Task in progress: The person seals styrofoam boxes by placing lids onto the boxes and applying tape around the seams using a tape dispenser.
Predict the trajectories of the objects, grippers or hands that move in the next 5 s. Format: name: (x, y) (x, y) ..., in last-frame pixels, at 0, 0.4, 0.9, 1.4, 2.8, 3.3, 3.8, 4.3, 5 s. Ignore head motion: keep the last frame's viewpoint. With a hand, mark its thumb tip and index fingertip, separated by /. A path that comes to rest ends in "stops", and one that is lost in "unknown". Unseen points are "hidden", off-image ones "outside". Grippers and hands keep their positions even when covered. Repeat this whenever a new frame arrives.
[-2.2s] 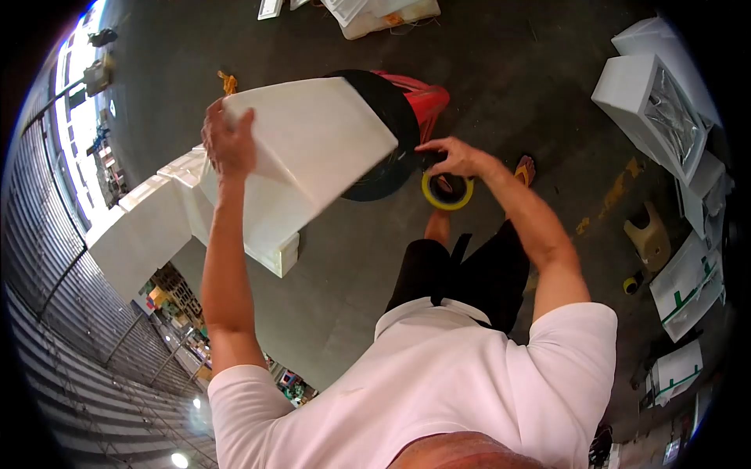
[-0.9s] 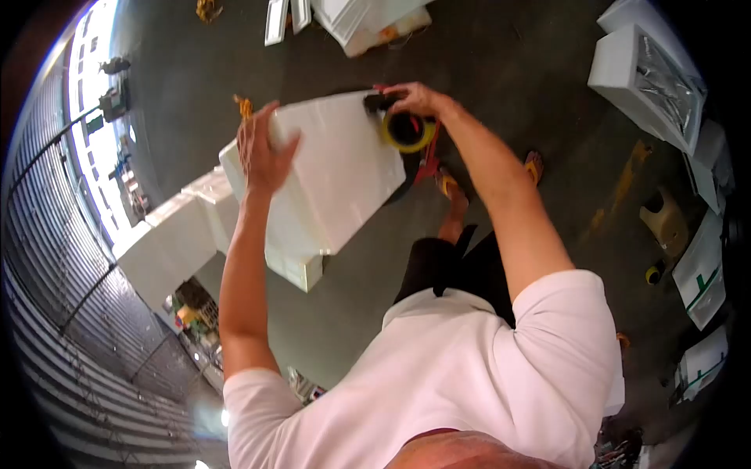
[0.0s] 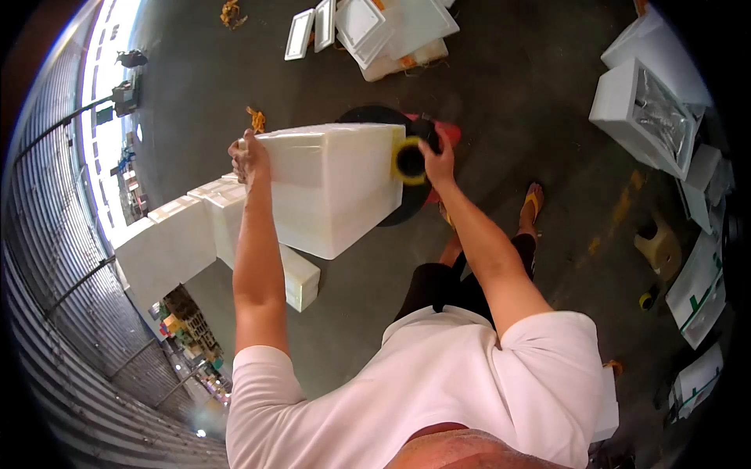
tape dispenser with yellow tape roll: (414, 156) (419, 121) (408, 196) (425, 225) (403, 280) (385, 213) (626, 274) (624, 243) (617, 235)
closed white styrofoam box: (323, 182) (319, 187) (311, 195) (327, 200) (319, 178) (314, 188) stops
left hand: (253, 129)/(239, 147) (344, 187)/(329, 143) (274, 129)/(244, 129) (274, 140)/(251, 152) (255, 110)/(262, 111) (232, 125)/(214, 137) (83, 372)/(73, 345) unknown
right hand: (421, 141)/(434, 129) (402, 99)/(393, 83) (394, 185)/(379, 161) (413, 211)/(398, 182) (386, 274)/(366, 250) (393, 203)/(425, 166) (645, 275)/(650, 283) (640, 237)/(649, 248) (633, 223)/(646, 229)

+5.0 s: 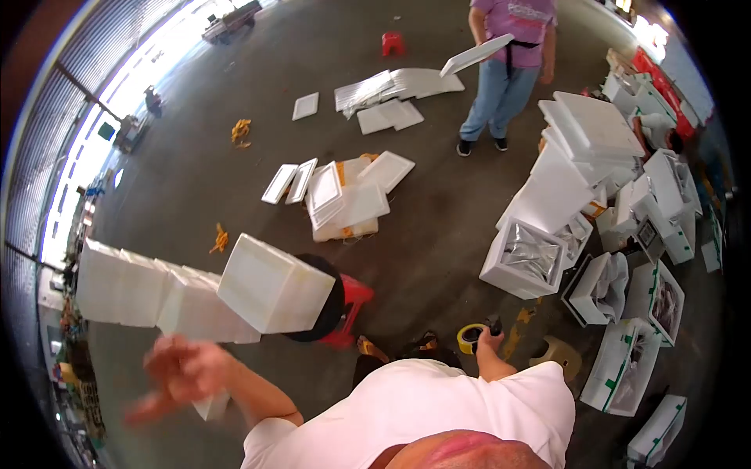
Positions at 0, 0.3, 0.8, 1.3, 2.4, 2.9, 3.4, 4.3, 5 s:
tape dispenser with yellow tape roll: (475, 337) (473, 337) (473, 330) (481, 337) (475, 329) (310, 225) (226, 253) (318, 271) (370, 278)
closed white styrofoam box: (273, 285) (273, 285) (273, 285) (273, 285) (273, 285) (265, 285) (243, 284) (279, 280) (302, 268)
left hand: (163, 328)/(138, 330) (205, 325)/(150, 332) (187, 354)/(140, 342) (184, 317)/(133, 308) (146, 285)/(142, 258) (228, 314)/(244, 308) (219, 290)/(230, 281) (276, 311)/(284, 312) (322, 286)/(330, 268)
right hand: (485, 324)/(502, 328) (484, 327)/(499, 332) (484, 320)/(500, 325) (497, 330)/(510, 338) (487, 322)/(505, 328) (316, 240)/(310, 220) (222, 239)/(220, 245) (323, 261)/(315, 260) (369, 266)/(367, 257)

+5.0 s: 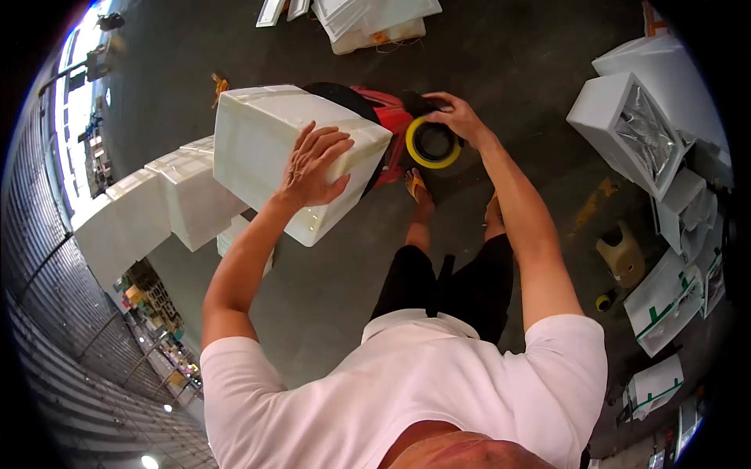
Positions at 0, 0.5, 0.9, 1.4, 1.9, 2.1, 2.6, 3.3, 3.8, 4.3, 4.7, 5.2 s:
tape dispenser with yellow tape roll: (431, 136) (426, 167) (387, 135) (403, 137) (389, 130) (426, 203) (410, 135) (413, 158) (357, 157) (364, 131) (374, 142) (404, 237)
closed white styrofoam box: (293, 158) (296, 135) (283, 158) (302, 160) (298, 157) (298, 156) (296, 158) (279, 161) (273, 161) (289, 169) (284, 167) (291, 155)
left hand: (343, 173)/(352, 142) (290, 77)/(278, 61) (263, 93)/(245, 82) (311, 118)/(288, 91) (295, 96)/(273, 70) (270, 88)/(247, 73) (233, 100)/(209, 110) (329, 139)/(301, 99) (282, 128)/(249, 103) (333, 213)/(323, 164) (305, 117)/(257, 96) (286, 111)/(246, 106)
right hand: (428, 117)/(422, 97) (415, 155)/(403, 134) (372, 127)/(363, 114) (390, 122)/(378, 104) (377, 115)/(367, 98) (417, 195)/(405, 171) (411, 128)/(420, 115) (397, 147)/(377, 123) (341, 145)/(331, 126) (347, 117)/(338, 100) (355, 123)/(348, 104) (393, 225)/(380, 196)

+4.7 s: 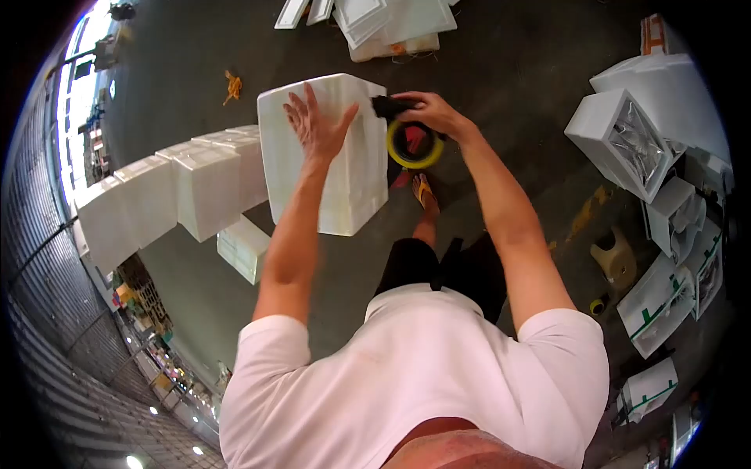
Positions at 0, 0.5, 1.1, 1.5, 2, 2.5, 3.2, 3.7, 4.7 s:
tape dispenser with yellow tape roll: (412, 136) (435, 220) (393, 180) (353, 100) (248, 164) (109, 229) (328, 221) (412, 370) (555, 371)
closed white styrofoam box: (322, 154) (325, 145) (316, 145) (304, 163) (263, 176) (138, 228) (151, 202) stops
left hand: (353, 108)/(310, 83) (333, 101)/(293, 93) (306, 93)/(272, 101) (259, 195)/(239, 206) (226, 222)/(240, 217) (137, 275)/(146, 270) (155, 256)/(156, 250) (314, 191)/(312, 190) (614, 139)/(607, 137)
right hand: (399, 118)/(391, 101) (426, 208)/(413, 183) (404, 172)/(433, 155) (366, 80)/(353, 84) (231, 143)/(236, 137) (96, 229)/(101, 224) (320, 215)/(347, 219) (420, 377)/(419, 373) (567, 382)/(558, 378)

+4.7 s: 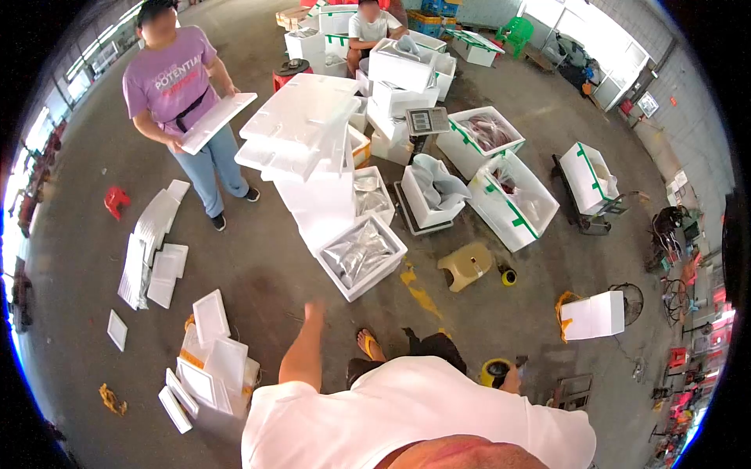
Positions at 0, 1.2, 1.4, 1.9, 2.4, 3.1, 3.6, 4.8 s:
tape dispenser with yellow tape roll: (499, 373) (381, 223) (381, 236) (406, 243) (362, 279) (253, 454) (335, 335) outside
foil-lined white styrofoam box: (360, 256) (358, 257) (359, 260) (373, 278) (325, 311) outside outside outside
white styrofoam lid: (217, 122) (217, 122) (217, 122) (217, 122) (217, 122) (217, 122) (217, 122) outside
left hand: (324, 303)/(324, 307) (333, 271)/(332, 274) (336, 271)/(328, 275) (344, 305)/(335, 308) (306, 369)/(306, 379) outside (199, 433)/(198, 423) outside
right hand: (509, 362)/(510, 364) (381, 213)/(381, 220) (377, 228)/(378, 230) (403, 232)/(399, 239) (357, 266)/(349, 277) (240, 453)/(245, 441) (331, 325)/(325, 330) outside/(222, 468)

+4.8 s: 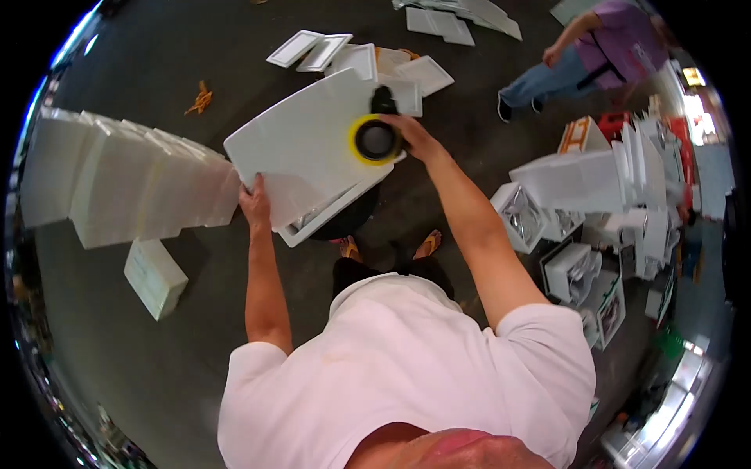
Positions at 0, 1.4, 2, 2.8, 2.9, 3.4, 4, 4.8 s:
tape dispenser with yellow tape roll: (377, 134) (437, 206) (422, 197) (401, 176) (396, 165) (379, 138) (406, 229) (422, 236)
foil-lined white styrofoam box: (329, 211) (322, 181) (319, 180) (319, 190) (318, 183) (311, 182) (317, 188) (331, 192)
white styrofoam lid: (311, 147) (323, 168) (324, 168) (316, 173) (319, 171) (305, 178) (314, 178) (325, 183)
left hand: (259, 174)/(257, 174) (368, 193)/(367, 162) (370, 188)/(383, 164) (366, 168)/(369, 144) (366, 159)/(365, 133) (355, 151)/(349, 128) (332, 127)/(313, 116) (365, 148)/(346, 131)
right hand: (381, 116)/(374, 118) (450, 197)/(440, 193) (425, 177)/(419, 165) (396, 160)/(389, 149) (392, 147)/(386, 138) (374, 122)/(369, 118) (400, 220)/(393, 202) (415, 225)/(406, 207)

